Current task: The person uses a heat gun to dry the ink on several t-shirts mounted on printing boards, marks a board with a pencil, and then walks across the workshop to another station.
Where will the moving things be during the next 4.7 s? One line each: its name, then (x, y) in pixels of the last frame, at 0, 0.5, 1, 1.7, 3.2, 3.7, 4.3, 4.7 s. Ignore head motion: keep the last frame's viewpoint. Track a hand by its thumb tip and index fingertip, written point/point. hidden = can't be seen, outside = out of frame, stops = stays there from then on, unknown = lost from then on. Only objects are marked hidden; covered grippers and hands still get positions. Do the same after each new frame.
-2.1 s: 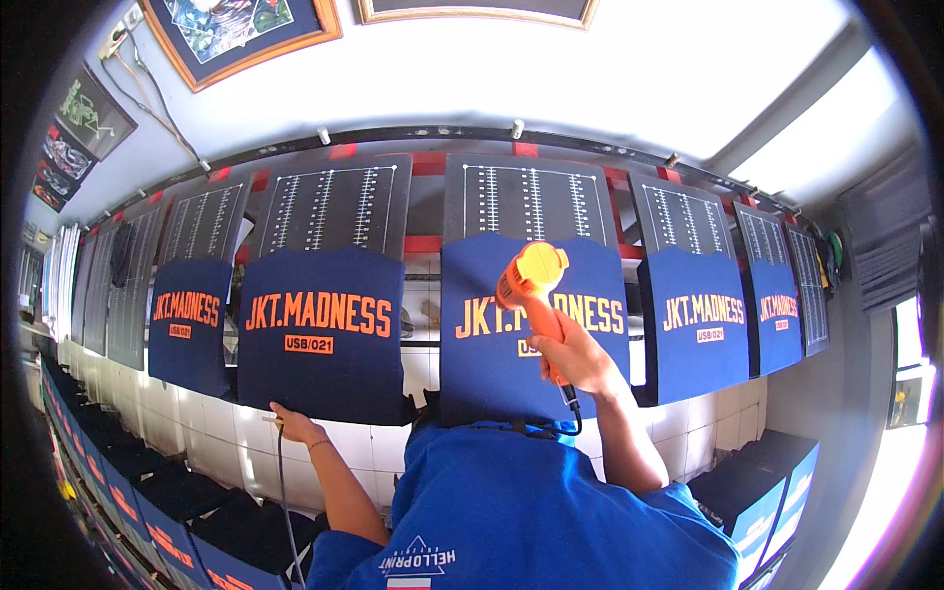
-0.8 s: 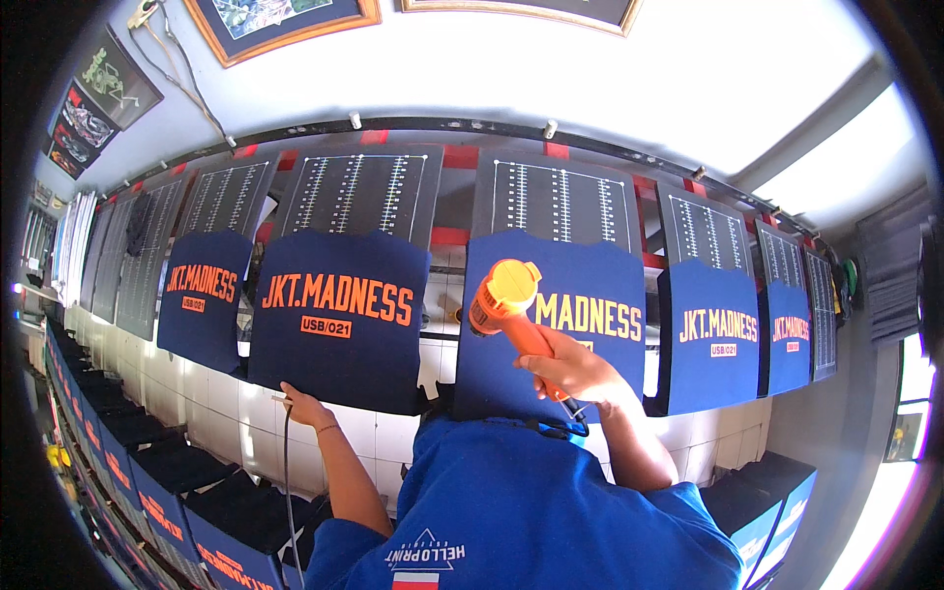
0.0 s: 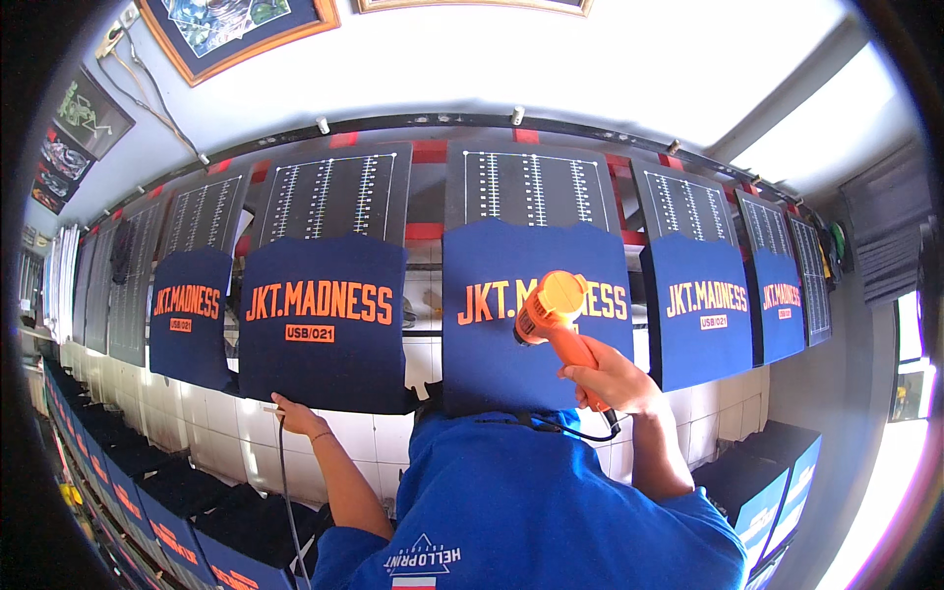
orange heat gun: (556, 314) (561, 318) (582, 315) (616, 318) (384, 273) (378, 278) (377, 285) (387, 303)
grey power cord: (282, 444) (279, 443) (282, 445) (292, 446) (178, 414) (177, 410) stops
left hand: (272, 392)/(289, 399) (272, 391)/(286, 396) (276, 393)/(292, 400) (289, 396)/(304, 405) (174, 380)/(192, 381) (170, 365)/(189, 366) stops
right hand: (563, 370)/(561, 356) (567, 371)/(566, 356) (586, 372)/(585, 360) (618, 371)/(614, 357) (366, 323)/(384, 314) (357, 328)/(375, 320) (355, 338)/(375, 326) (364, 354)/(384, 341)

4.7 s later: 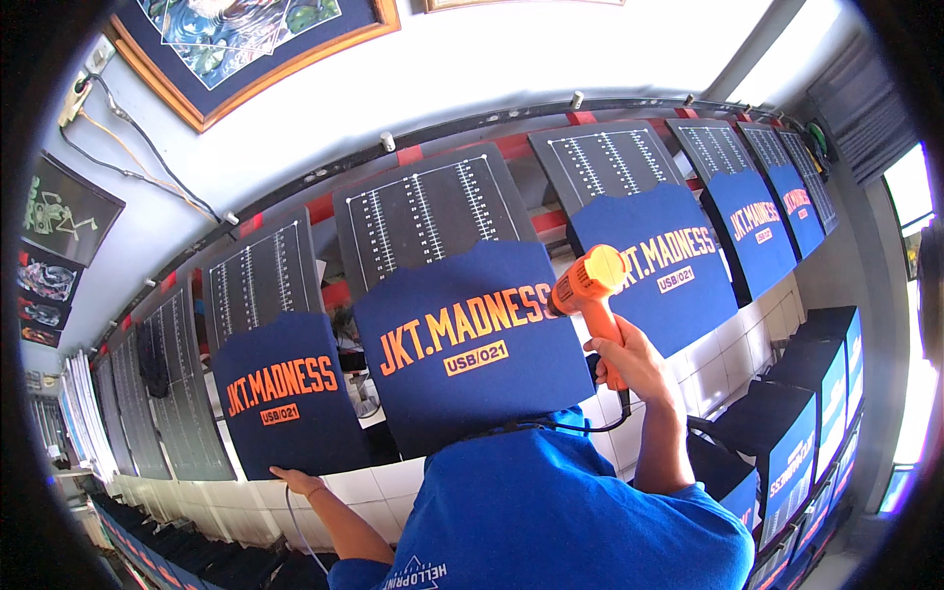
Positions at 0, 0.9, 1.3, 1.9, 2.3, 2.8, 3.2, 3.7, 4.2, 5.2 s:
orange heat gun: (592, 289) (559, 278) (541, 269) (550, 299) (532, 305) (503, 274) (525, 308) (488, 299) (497, 294) (474, 302)
left hand: (268, 467)/(286, 458) (269, 468)/(286, 459) (270, 467)/(285, 459) (270, 468)/(286, 458) (270, 468)/(286, 458) (269, 466)/(286, 455) (265, 470)/(281, 461) (256, 469)/(267, 456) stops
right hand: (594, 342)/(592, 326) (565, 334)/(566, 320) (550, 321)/(548, 309) (561, 354)/(561, 342) (549, 359)/(547, 346) (513, 327)/(517, 321) (531, 365)/(532, 354) (496, 356)/(501, 347) (501, 352)/(508, 344) (480, 357)/(487, 347)

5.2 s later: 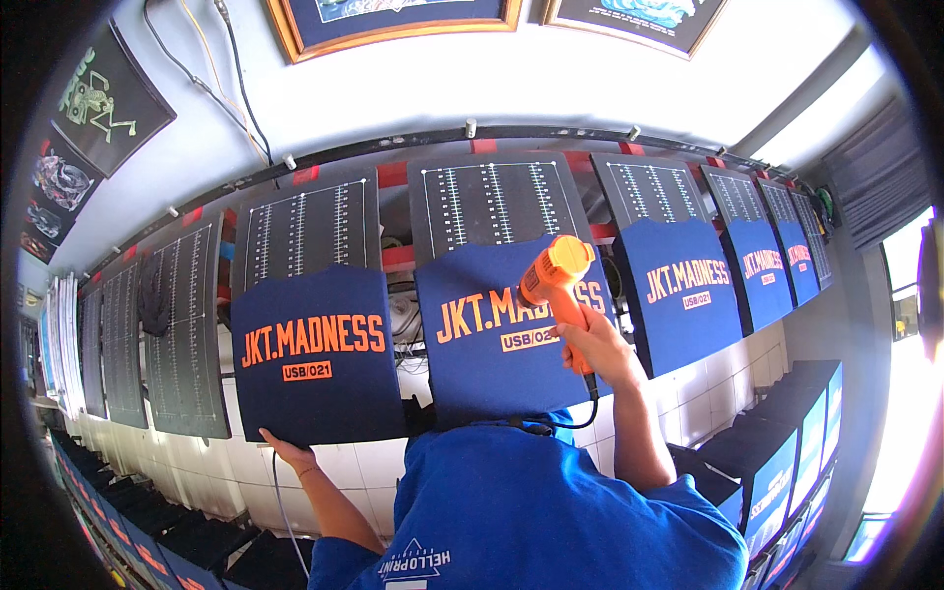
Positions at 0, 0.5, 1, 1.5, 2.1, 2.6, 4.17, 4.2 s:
orange heat gun: (559, 279) (553, 296) (537, 272) (523, 271) (524, 307) (501, 304) (460, 279) (463, 279)
grey power cord: (276, 476) (276, 477) (276, 478) (277, 478) (278, 479) (277, 477) (295, 484) (297, 484)
right hand: (559, 327)/(560, 322) (558, 349)/(557, 340) (541, 323)/(543, 320) (530, 323)/(530, 320) (535, 360)/(539, 352) (515, 355)/(515, 345) (485, 327)/(484, 320) (486, 328)/(484, 322)

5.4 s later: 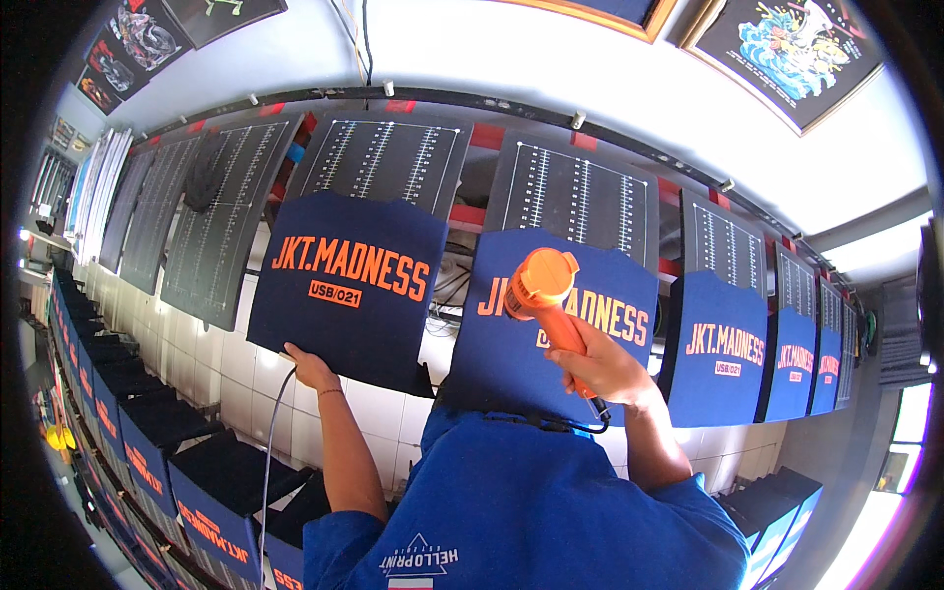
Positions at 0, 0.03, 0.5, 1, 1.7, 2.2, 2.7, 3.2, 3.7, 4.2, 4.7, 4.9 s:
orange heat gun: (543, 294) (539, 292) (545, 259) (590, 326) (586, 330) (604, 332) (618, 337) (631, 343) (636, 350) (471, 288) (430, 248) (427, 251)
grey power cord: (278, 400) (277, 400) (278, 400) (277, 397) (276, 394) (275, 391) (275, 391) (275, 392) (274, 393) (213, 396) (175, 357) (179, 350)
right hand: (549, 354)/(549, 332) (547, 354)/(546, 332) (541, 318)/(544, 305) (592, 384)/(588, 366) (586, 391)/(584, 368) (601, 392)/(601, 370) (613, 394)/(613, 371) (624, 399)/(625, 378) (628, 401)/(627, 386) (471, 347)/(469, 333) (405, 297)/(420, 290) (400, 299)/(417, 294)

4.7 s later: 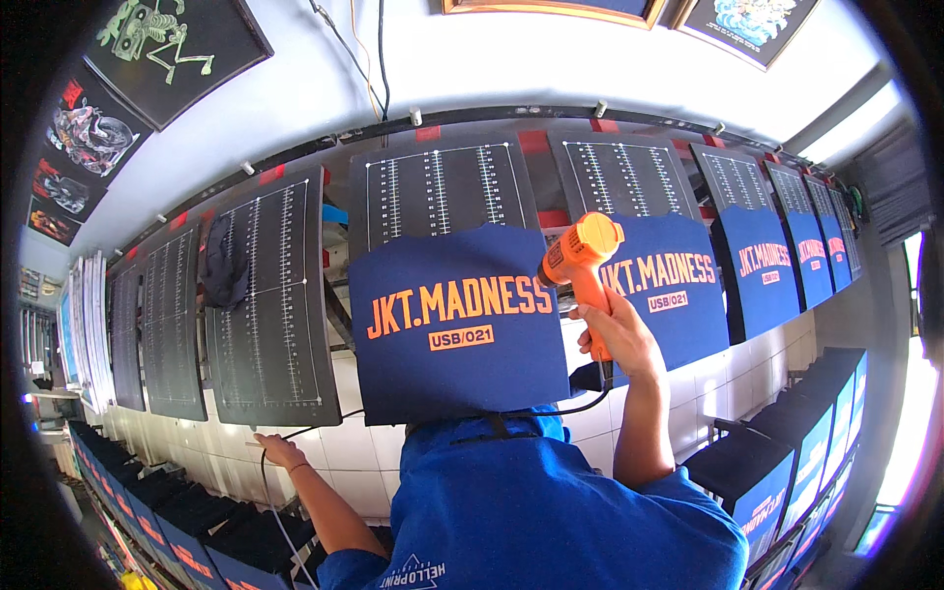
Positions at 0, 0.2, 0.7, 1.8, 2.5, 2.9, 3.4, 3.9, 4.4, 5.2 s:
orange heat gun: (584, 258) (581, 261) (571, 258) (554, 288) (531, 257) (525, 258) (536, 292) (516, 285) (505, 258) (490, 286)
left hand: (253, 433)/(274, 438) (252, 426)/(275, 429) (252, 418)/(277, 419) stops
right hand: (584, 308)/(580, 298) (578, 312)/(578, 303) (567, 309)/(569, 302) (554, 346)/(555, 335) (531, 311)/(535, 301) (526, 311)/(531, 300) (538, 349)/(544, 335) (519, 342)/(526, 333) (510, 310)/(517, 303) (502, 345)/(502, 332)

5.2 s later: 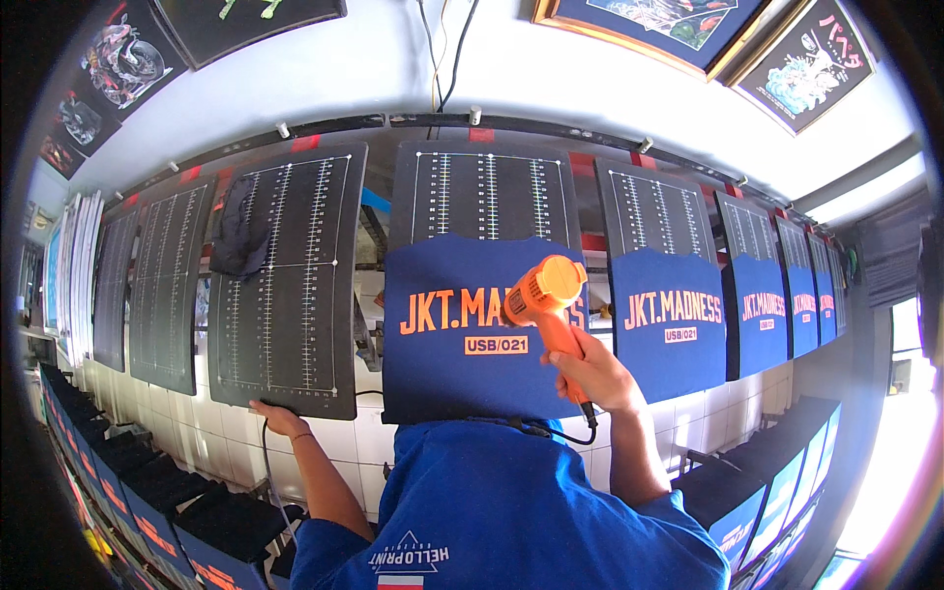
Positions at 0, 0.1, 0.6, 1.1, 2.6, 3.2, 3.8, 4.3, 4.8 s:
orange heat gun: (547, 299) (546, 295) (532, 265) (529, 300) (512, 280) (488, 268) (482, 302) (462, 298) (463, 268)
grey power cord: (265, 447) (266, 448) (265, 448) (267, 448) (265, 448) (267, 449) (268, 464) (272, 492) (268, 454)
left hand: (249, 400)/(270, 401) (249, 400)/(271, 401) (250, 400)/(270, 401) (250, 401)/(268, 400) (252, 397)/(273, 399) (252, 399)/(271, 398) (252, 408)/(280, 416) (249, 440)/(281, 445) (250, 408)/(275, 401)
right hand: (553, 358)/(549, 345) (552, 351)/(550, 337) (533, 319)/(533, 310) (540, 358)/(535, 341) (523, 337)/(520, 323) (499, 325)/(501, 312) (504, 356)/(498, 333) (487, 350)/(486, 339) (475, 325)/(479, 304)

